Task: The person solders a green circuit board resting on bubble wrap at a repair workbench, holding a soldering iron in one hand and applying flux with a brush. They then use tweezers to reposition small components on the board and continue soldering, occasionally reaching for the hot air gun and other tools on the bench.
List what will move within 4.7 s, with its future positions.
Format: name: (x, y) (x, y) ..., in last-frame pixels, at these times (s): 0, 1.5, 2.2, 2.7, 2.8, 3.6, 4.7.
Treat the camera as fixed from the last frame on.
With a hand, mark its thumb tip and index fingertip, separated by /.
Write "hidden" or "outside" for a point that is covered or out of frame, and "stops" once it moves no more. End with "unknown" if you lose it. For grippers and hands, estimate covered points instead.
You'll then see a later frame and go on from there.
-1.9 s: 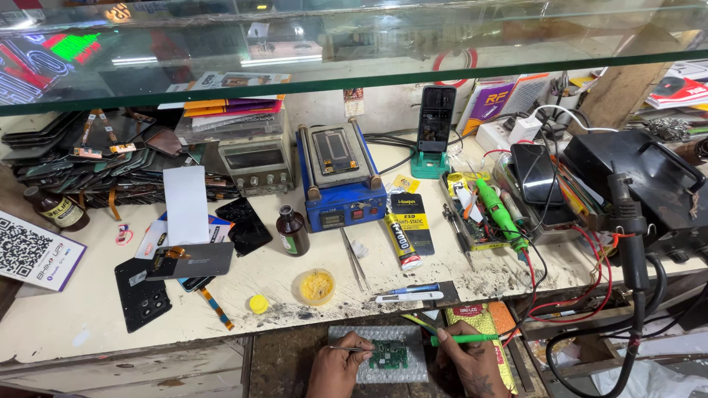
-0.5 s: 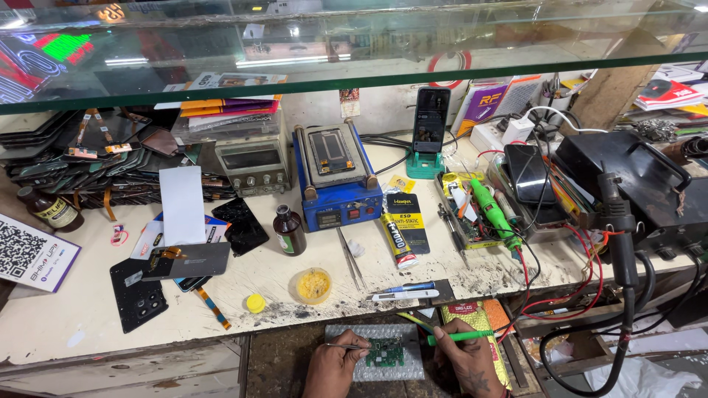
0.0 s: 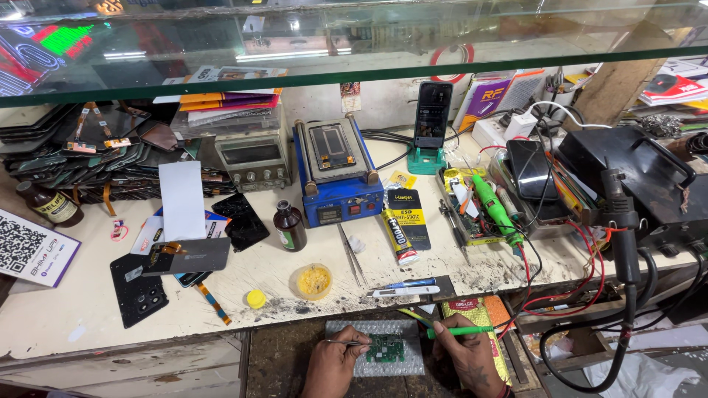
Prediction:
left hand: (364, 345)/(363, 344) (366, 315)/(378, 329) (365, 345)/(363, 342) (370, 341)/(364, 338) (365, 345)/(362, 341) (366, 349)/(366, 344) (373, 342)/(371, 339)

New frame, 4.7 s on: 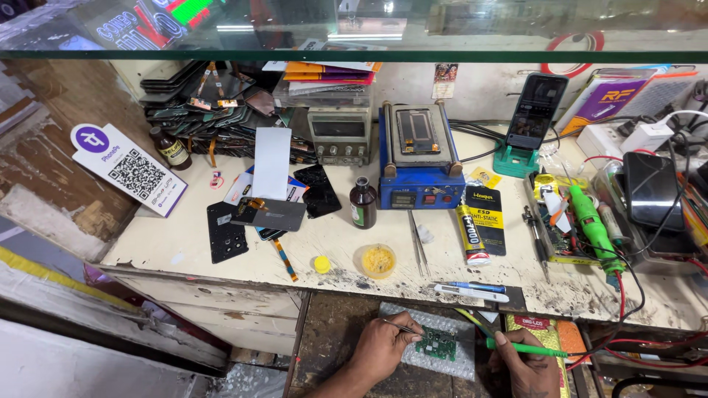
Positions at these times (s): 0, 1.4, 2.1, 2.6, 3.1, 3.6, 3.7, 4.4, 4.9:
metal tweezers: (402, 327) (394, 327) (393, 326) (392, 326) (392, 326) (394, 326) (394, 327) (390, 333) (388, 335)
right hand: (496, 332)/(494, 340) (491, 332)/(489, 341) (487, 332)/(486, 342) (488, 332)/(486, 340) (486, 331)/(486, 342) (488, 331)/(488, 341) (489, 331)/(487, 340) (489, 343)/(487, 350) (490, 346)/(488, 355)

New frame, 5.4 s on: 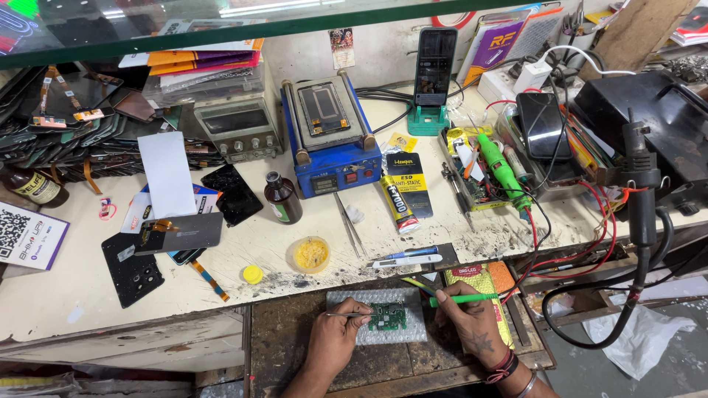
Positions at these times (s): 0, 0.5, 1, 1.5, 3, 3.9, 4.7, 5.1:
green soldering iron: (450, 300) (450, 299) (450, 301) (450, 300) (696, 245) outside outside outside
metal tweezers: (347, 315) (347, 315) (347, 315) (347, 315) (345, 315) (333, 328) (350, 334) (356, 341)
left hand: (369, 316)/(365, 313) (369, 315)/(365, 312) (368, 316)/(366, 313) (368, 316)/(365, 313) (363, 315)/(363, 311) (363, 314)/(364, 315) (372, 332)/(371, 328) (375, 336)/(374, 335)
right hand: (440, 295)/(440, 304) (440, 295)/(440, 303) (440, 296)/(440, 304) (441, 296)/(440, 304) (685, 236)/(678, 240) outside (420, 124)/(438, 120) (402, 122)/(427, 117)

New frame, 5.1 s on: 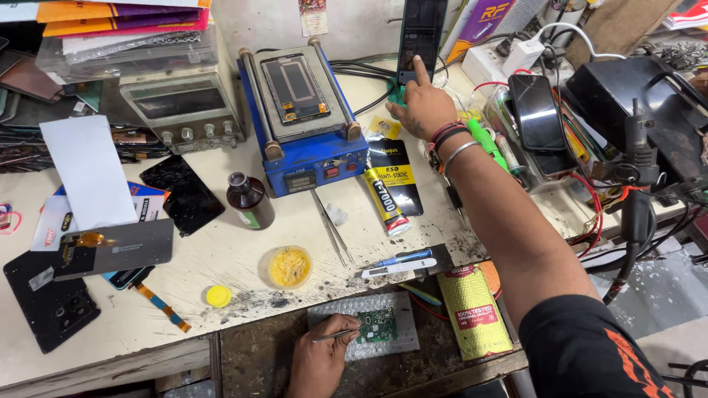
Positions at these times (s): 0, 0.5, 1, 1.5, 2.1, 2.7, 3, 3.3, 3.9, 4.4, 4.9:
green soldering iron: (695, 84) (695, 84) (695, 84) outside (586, 211) (478, 286) (465, 299) (453, 298) (454, 292) (460, 312) (455, 317)
metal tweezers: (333, 336) (337, 325) (330, 313) (332, 312) (335, 309) (330, 308) (328, 309) (328, 313) (335, 312) (331, 336) (335, 346)
left hand: (353, 330)/(352, 328) (355, 322)/(352, 316) (352, 311)/(349, 306) (353, 311)/(349, 306) (355, 308)/(352, 303) (352, 308)/(348, 303) (349, 310)/(348, 305) (348, 312)/(347, 307) (352, 312)/(353, 307) (355, 331)/(352, 324) (358, 337)/(353, 332)
right hand: (378, 101)/(404, 95) (552, 109)/(565, 96) outside outside unknown

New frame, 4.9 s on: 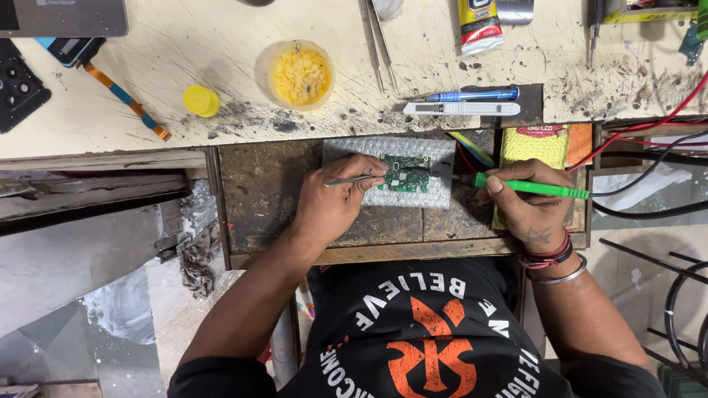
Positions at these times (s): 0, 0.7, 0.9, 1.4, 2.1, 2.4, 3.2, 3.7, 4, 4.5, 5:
green soldering iron: (503, 184) (501, 183) (501, 183) (498, 181) (497, 179) (498, 177) (497, 178) (496, 177) (486, 170) (473, 162) (471, 157)
metal tweezers: (352, 180) (353, 179) (354, 180) (353, 179) (351, 179) (351, 179) (353, 177) (352, 176) (348, 170) (340, 162) (339, 157)
left hand: (378, 176)/(375, 170) (379, 177)/(377, 169) (381, 177)/(377, 169) (381, 175)/(376, 168) (379, 174)/(375, 169) (379, 173)/(376, 169) (381, 174)/(376, 168) (376, 173)/(375, 168) (373, 168)/(372, 162) (368, 161)/(365, 155) (366, 158)/(363, 151)
right hand: (492, 179)/(499, 182) (488, 181)/(494, 181) (488, 180)/(492, 180) (485, 178)/(489, 178) (485, 177)/(487, 175) (487, 175)/(489, 173) (485, 176)/(486, 175) (483, 176)/(484, 176) (472, 170)/(471, 172) (460, 162)/(459, 164) (457, 157)/(456, 157)

